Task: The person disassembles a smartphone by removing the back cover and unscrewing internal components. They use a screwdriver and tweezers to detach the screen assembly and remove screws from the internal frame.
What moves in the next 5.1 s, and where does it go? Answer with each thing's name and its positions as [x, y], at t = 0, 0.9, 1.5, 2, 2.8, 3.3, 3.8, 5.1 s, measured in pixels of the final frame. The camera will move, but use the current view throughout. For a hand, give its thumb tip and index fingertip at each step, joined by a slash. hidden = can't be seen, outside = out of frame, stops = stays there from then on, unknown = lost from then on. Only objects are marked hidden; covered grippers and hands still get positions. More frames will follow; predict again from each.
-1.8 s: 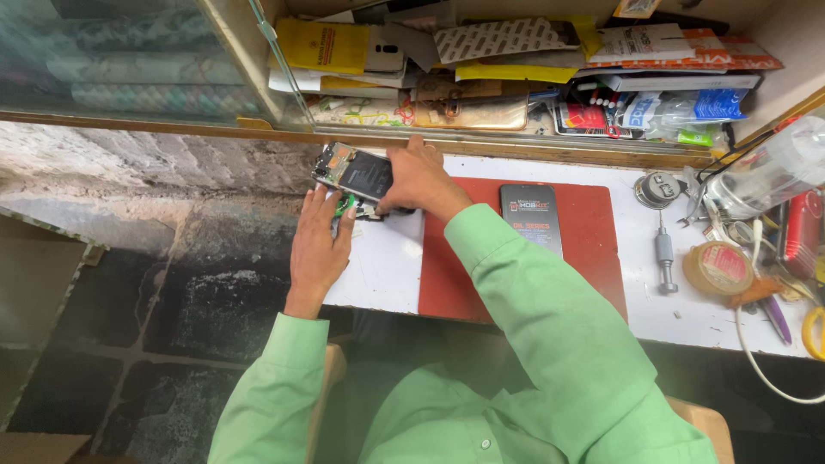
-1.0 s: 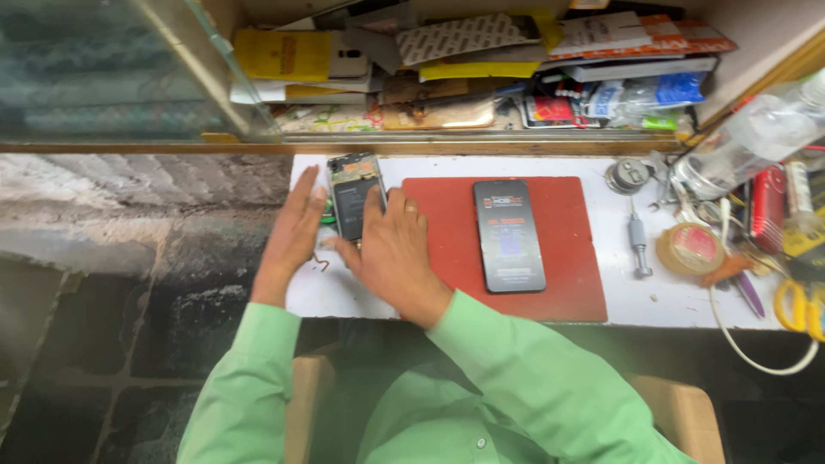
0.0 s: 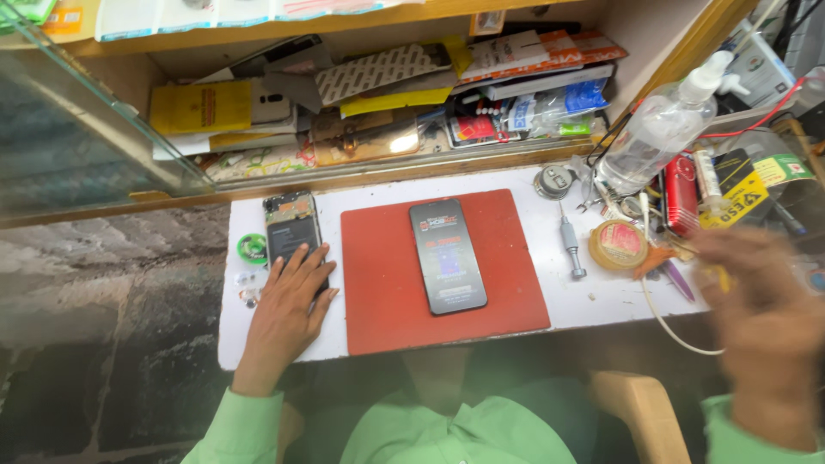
dark blue smartphone with printed screen film: [447, 255] [447, 255] [447, 255] [447, 255] [447, 255] [447, 255] [460, 250] [468, 223]
thin black probe tool with red and green wires: hidden hidden hidden hidden hidden [564, 222] [553, 210] [559, 202]
left hand: [332, 291]/[332, 265] [370, 279]/[378, 283] [461, 285]/[396, 235] [431, 357]/[380, 266] [456, 280]/[403, 235] [476, 248]/[427, 218] [467, 239]/[445, 227] [431, 198]/[467, 198]
right hand: [672, 279]/[680, 247] [635, 119]/[638, 100] [580, 187]/[584, 174] [608, 209]/[613, 198] [759, 271]/[731, 248] [519, 254]/[503, 247] [508, 241]/[488, 240] [500, 224]/[501, 208]

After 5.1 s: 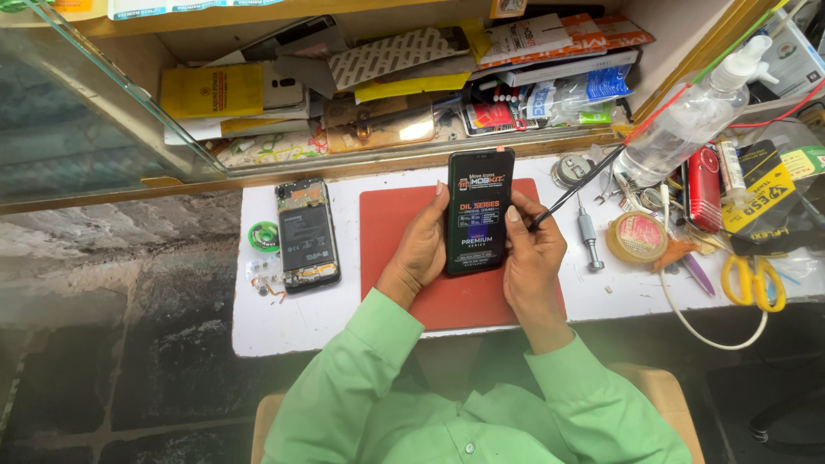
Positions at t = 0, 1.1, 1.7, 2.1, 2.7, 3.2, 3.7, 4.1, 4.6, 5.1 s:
dark blue smartphone with printed screen film: [478, 213] [469, 223] [464, 214] [453, 220] [467, 218] [455, 209] [452, 206] [450, 203] [464, 221] [440, 227]
thin black probe tool with red and green wires: [571, 192] [599, 198] [606, 215] [598, 199] [554, 166] [534, 156] [525, 166] [505, 184] [607, 164] [600, 146]
left hand: [440, 187]/[477, 187] [458, 185]/[472, 173] [454, 187]/[460, 176] [396, 179]/[461, 172] [417, 173]/[452, 175] [420, 177]/[456, 178] [426, 180]/[446, 179] [433, 185]/[443, 186] [413, 180]/[443, 178] [385, 184]/[455, 164]
right hand: [511, 214]/[511, 197] [537, 244]/[531, 217] [551, 259]/[543, 247] [532, 264]/[525, 251] [489, 200]/[491, 188] [469, 189]/[473, 181] [466, 197]/[469, 186] [463, 207]/[457, 200] [536, 200]/[538, 194] [442, 301]/[486, 223]

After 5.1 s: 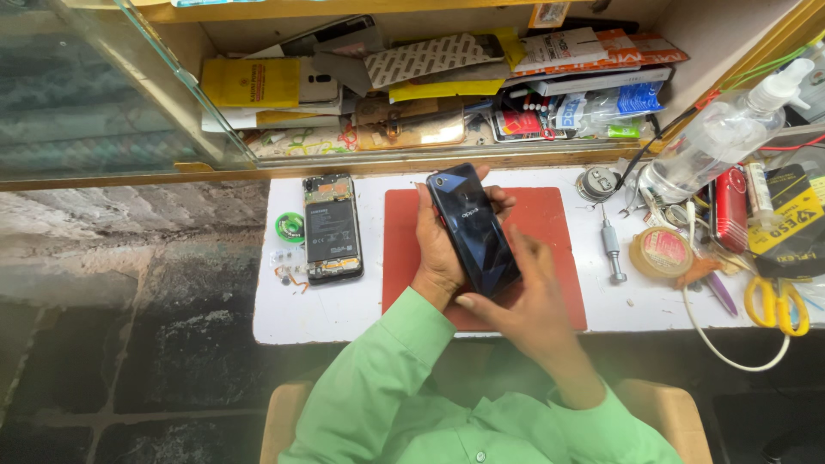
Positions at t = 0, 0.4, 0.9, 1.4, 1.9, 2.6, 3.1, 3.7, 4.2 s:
dark blue smartphone with printed screen film: [474, 229] [488, 222] [482, 229] [485, 230] [488, 234] [483, 237] [482, 234] [477, 234] [496, 235]
left hand: [417, 185]/[487, 170] [440, 198]/[447, 192] [442, 203]/[444, 205] [454, 215]/[440, 199] [452, 217]/[436, 198] [443, 228]/[429, 205] [442, 205]/[438, 211] [426, 207]/[426, 216] [450, 214]/[451, 197]
right hand: [466, 303]/[514, 229] [469, 272]/[527, 213] [465, 280]/[520, 220] [471, 280]/[519, 221] [484, 287]/[517, 221] [479, 292]/[512, 222] [477, 289]/[515, 222] [471, 287]/[510, 220] [525, 251]/[504, 256]

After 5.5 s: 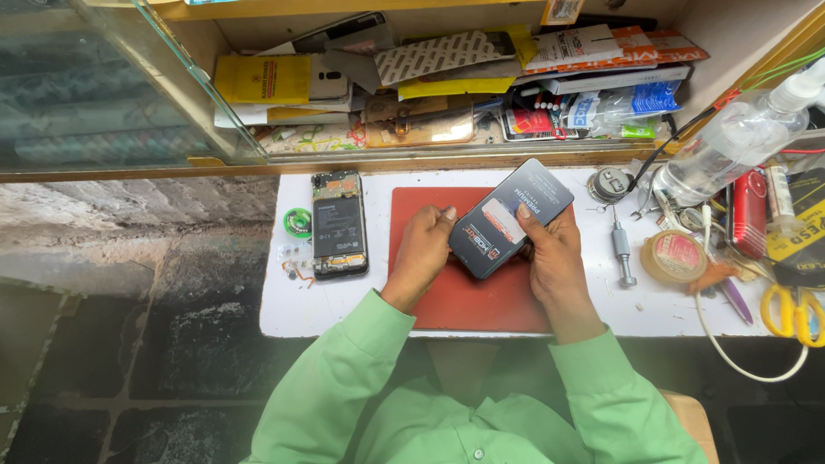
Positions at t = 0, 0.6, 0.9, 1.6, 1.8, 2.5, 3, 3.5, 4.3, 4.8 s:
dark blue smartphone with printed screen film: [511, 219] [505, 222] [500, 225] [502, 224] [502, 224] [501, 226] [499, 226] [525, 248] [520, 238] [503, 224]
small SIM card tray: hidden hidden [447, 228] [447, 227] [434, 225] [375, 191] [374, 199] [373, 208] stops
left hand: [452, 209]/[451, 230] [453, 211]/[450, 229] [443, 208]/[443, 224] [443, 209]/[444, 221] [432, 207]/[430, 215] [382, 196]/[376, 193] [379, 188]/[370, 176] [380, 253]/[333, 199] [467, 303]/[417, 245] [450, 230]/[451, 206]
right hand: [522, 208]/[535, 188] [517, 208]/[530, 187] [514, 211]/[517, 194] [514, 210]/[516, 195] [516, 210]/[517, 195] [512, 213]/[515, 200] [511, 212]/[514, 199] [539, 230]/[531, 217] [552, 259]/[542, 234] [546, 259]/[574, 221]

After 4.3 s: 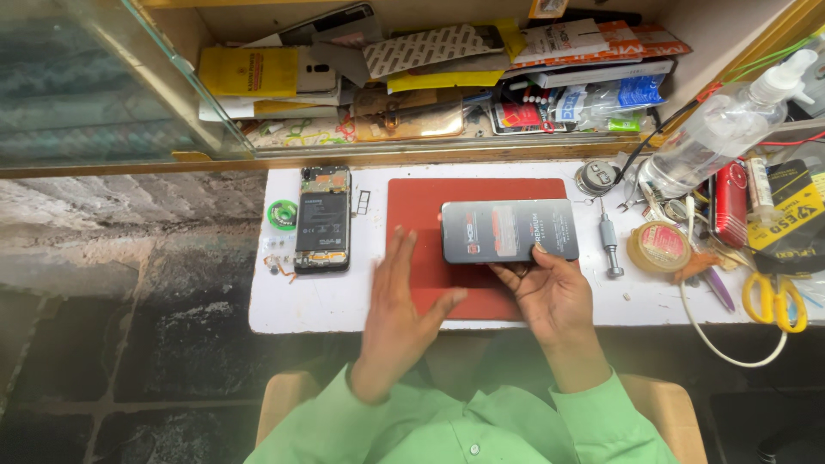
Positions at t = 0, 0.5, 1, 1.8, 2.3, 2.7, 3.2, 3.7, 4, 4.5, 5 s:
dark blue smartphone with printed screen film: [509, 231] [491, 217] [504, 236] [499, 232] [501, 232] [501, 231] [501, 230] [501, 231] [504, 232] [516, 232] [492, 228]
left hand: [457, 296]/[406, 239] [440, 224]/[440, 201] [437, 242]/[449, 220] [440, 234]/[444, 215] [454, 222]/[456, 216] [454, 219]/[443, 222] [450, 219]/[442, 223] [466, 221]/[456, 223] [474, 225]/[463, 225] [505, 227]/[497, 229] [538, 234]/[547, 227]
right hand: [541, 250]/[530, 226] [535, 251]/[561, 212] [531, 247]/[538, 232] [531, 243]/[540, 223] [533, 242]/[539, 220] [531, 241]/[539, 219] [530, 244]/[539, 217] [528, 247]/[539, 216] [529, 246]/[540, 214] [527, 248]/[538, 210] [532, 248]/[548, 197]

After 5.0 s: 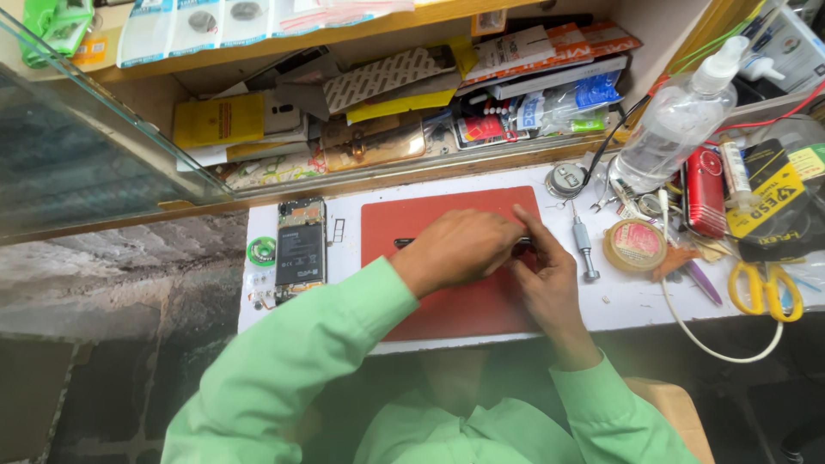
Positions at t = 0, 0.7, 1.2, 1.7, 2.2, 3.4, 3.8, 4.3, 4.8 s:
dark blue smartphone with printed screen film: [464, 245] [443, 253] [416, 259] [442, 271] [438, 278] [457, 274] [460, 272] [489, 267] [508, 264]
left hand: [505, 248]/[514, 240] [414, 265]/[427, 237] [362, 262]/[384, 241] [403, 276]/[406, 257] [391, 282]/[393, 274] [390, 279]/[397, 270] [415, 273]/[418, 269] [468, 269]/[466, 269] [493, 272]/[500, 267]
right hand: [508, 261]/[517, 210] [452, 264]/[449, 204] [423, 273]/[420, 251] [490, 269]/[464, 245] [477, 273]/[448, 247] [496, 281]/[495, 244] [497, 280]/[501, 228] [495, 280]/[523, 214] [497, 276]/[534, 212]

